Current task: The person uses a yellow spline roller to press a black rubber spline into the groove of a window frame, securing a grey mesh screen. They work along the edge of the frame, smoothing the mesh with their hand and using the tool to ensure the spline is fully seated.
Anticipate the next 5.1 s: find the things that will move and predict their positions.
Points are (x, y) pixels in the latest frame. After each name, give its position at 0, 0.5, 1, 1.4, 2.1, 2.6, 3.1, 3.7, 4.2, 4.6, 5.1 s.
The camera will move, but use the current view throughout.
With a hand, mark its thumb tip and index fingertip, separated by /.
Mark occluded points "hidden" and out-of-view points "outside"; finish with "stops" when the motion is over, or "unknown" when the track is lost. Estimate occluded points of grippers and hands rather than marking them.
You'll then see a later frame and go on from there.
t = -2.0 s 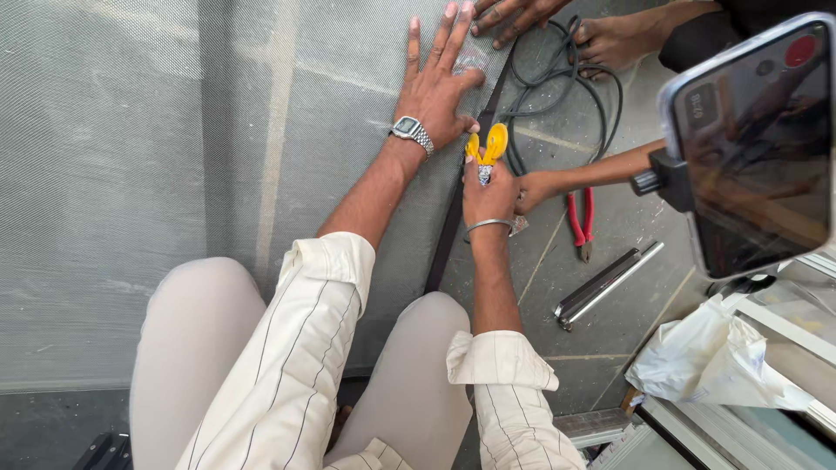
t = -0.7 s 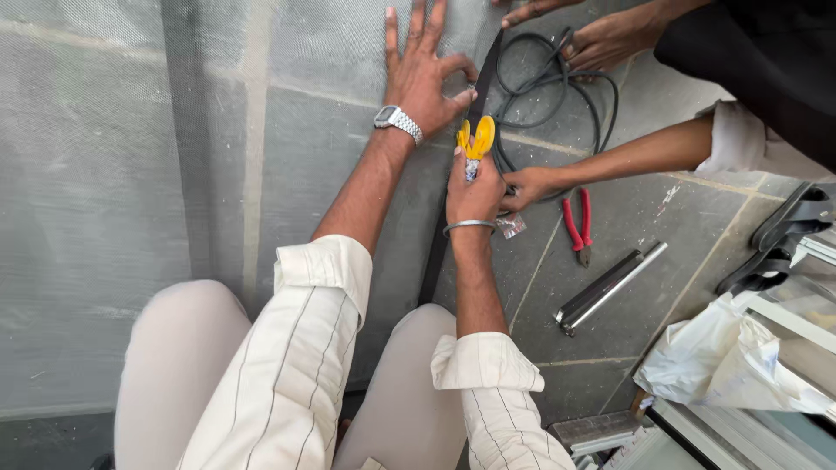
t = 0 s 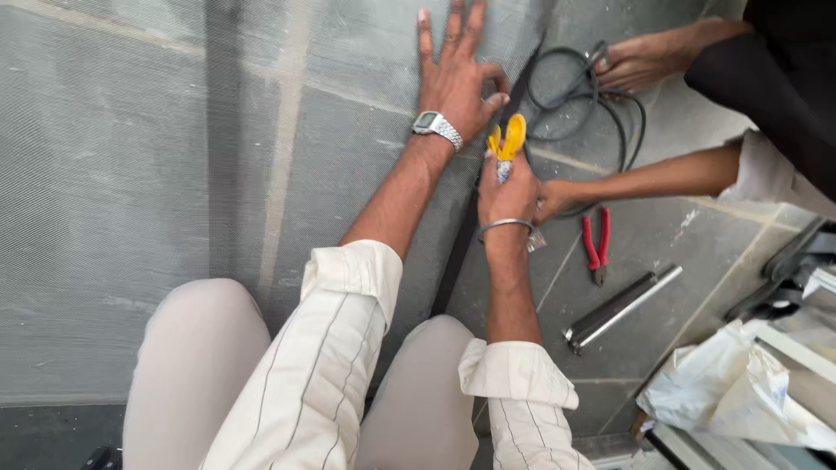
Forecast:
yellow spline roller: (506, 149) (520, 136) (511, 134) (514, 142) (522, 126) (525, 133) (531, 111) (537, 104) (538, 96) (540, 87) (542, 82)
left hand: (504, 94)/(500, 85) (501, 102)/(518, 72) (495, 79)/(511, 59) (507, 85)/(527, 61) (511, 93)/(527, 55) (515, 89)/(523, 58) (511, 78)/(520, 55) (504, 78)/(512, 68) (509, 80)/(527, 57) (503, 77)/(527, 59) (503, 75)/(524, 59)
right hand: (489, 142)/(502, 135) (497, 139)/(505, 137) (495, 140)/(505, 134) (496, 142)/(508, 136) (502, 137)/(513, 136) (507, 132)/(518, 127) (509, 116)/(521, 112) (516, 103)/(528, 98) (516, 101)/(529, 94) (520, 95)/(534, 89) (521, 83)/(536, 77)

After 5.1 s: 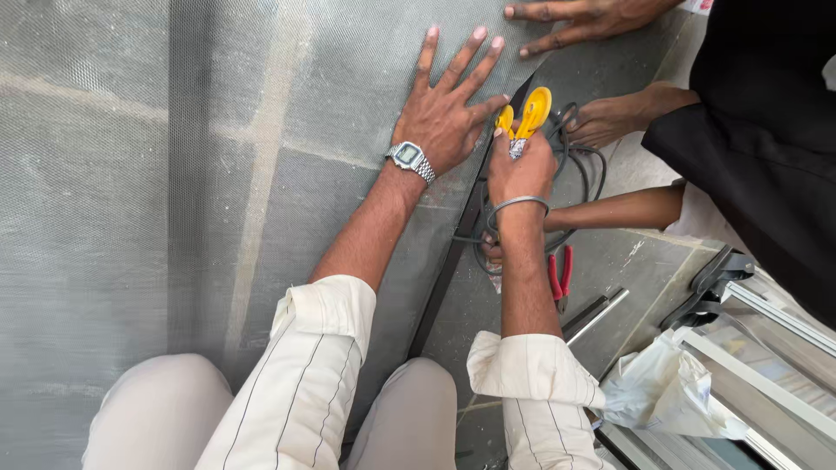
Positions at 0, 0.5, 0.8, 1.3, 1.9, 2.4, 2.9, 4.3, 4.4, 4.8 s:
yellow spline roller: (521, 128) (529, 113) (530, 118) (523, 121) (527, 117) (534, 97) (542, 96) (539, 83) (541, 80) (546, 70)
left hand: (483, 119)/(503, 105) (481, 118)/(502, 104) (476, 120)/(495, 99) (482, 101)/(516, 66) (479, 99)/(506, 61) (479, 106)/(503, 65) (485, 97)/(501, 54) (484, 63)/(514, 23) stops
right hand: (502, 129)/(515, 123) (505, 117)/(515, 113) (506, 124)/(514, 119) (504, 124)/(516, 117) (507, 116)/(518, 109) (511, 99)/(523, 96) (514, 103)/(522, 101) (515, 83)/(528, 82) (517, 80)/(529, 78) (521, 69)/(535, 66)

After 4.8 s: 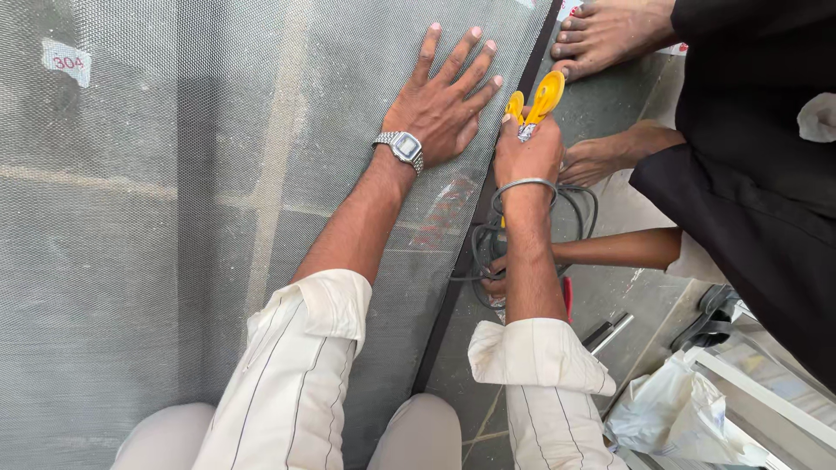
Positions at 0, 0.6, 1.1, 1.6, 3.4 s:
yellow spline roller: (532, 115) (536, 89) (535, 79) (546, 56) (460, 335)
left hand: (474, 116)/(496, 78) (472, 113)/(495, 76) (466, 118)/(492, 80) (466, 114)/(492, 74) (484, 173)/(500, 108)
right hand: (508, 115)/(521, 111) (513, 91)/(526, 87) (512, 81)/(524, 80) (518, 61)/(528, 61) (447, 328)/(449, 324)

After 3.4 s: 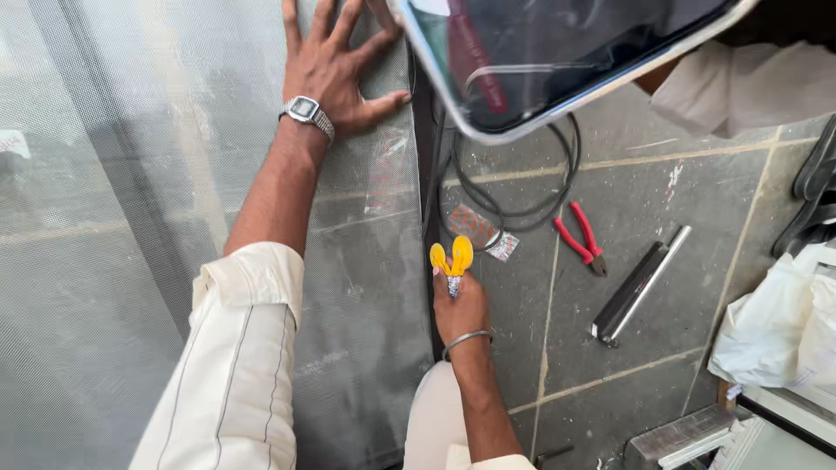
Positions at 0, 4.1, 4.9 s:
yellow spline roller: (453, 268) (439, 225) (440, 202)
left hand: (405, 91)/(393, 13) (406, 83)/(383, 72) (424, 56)/outside
right hand: (435, 263)/(442, 260) (426, 243)/(442, 228) (425, 177)/(448, 152)

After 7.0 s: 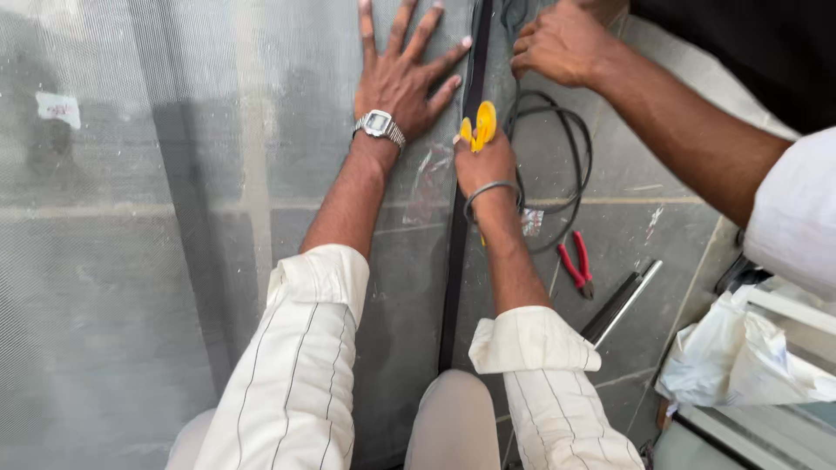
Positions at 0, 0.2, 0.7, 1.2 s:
yellow spline roller: (479, 131) (495, 109) (478, 141) (491, 164)
left hand: (461, 81)/(469, 44) (462, 81)/(471, 43) (454, 92)/(463, 50) (453, 103)/(461, 63)
right hand: (535, 62)/(525, 64) (523, 57)/(514, 61) (451, 136)/(469, 135) (467, 163)/(477, 169)

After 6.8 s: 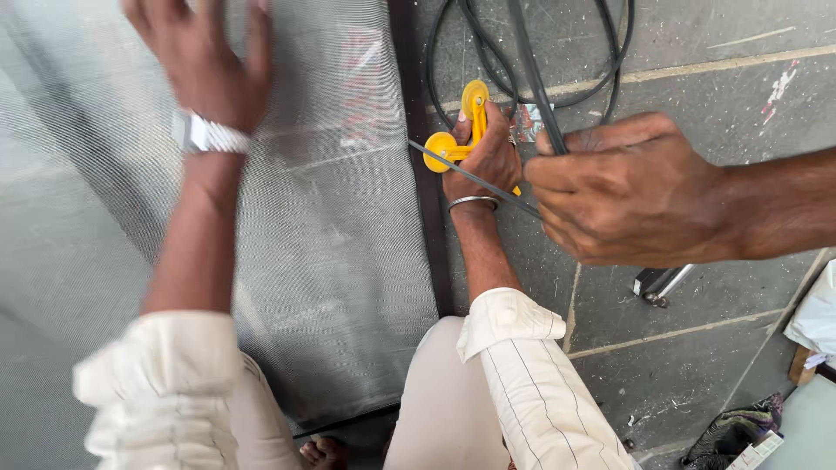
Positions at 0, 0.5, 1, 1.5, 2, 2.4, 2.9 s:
yellow spline roller: (465, 141) (462, 107) (482, 111) (482, 194) (511, 273) (527, 360) (503, 317)
black rubber spline cord: (529, 65) (529, 65) (529, 65) (502, 78) (482, 98) (490, 117) (507, 118)
left hand: (273, 41)/outside (387, 108)/(379, 59) (380, 105)/(376, 58) (380, 107)/(376, 60) (383, 103)/(379, 59) (377, 100)/(374, 57) (400, 141)/(394, 86)
right hand: (571, 138)/(564, 149) (602, 136)/(578, 146) (593, 161)/(581, 167) (497, 190)/(479, 172) (486, 252)/(497, 216) (491, 337)/(503, 313) (472, 294)/(490, 281)

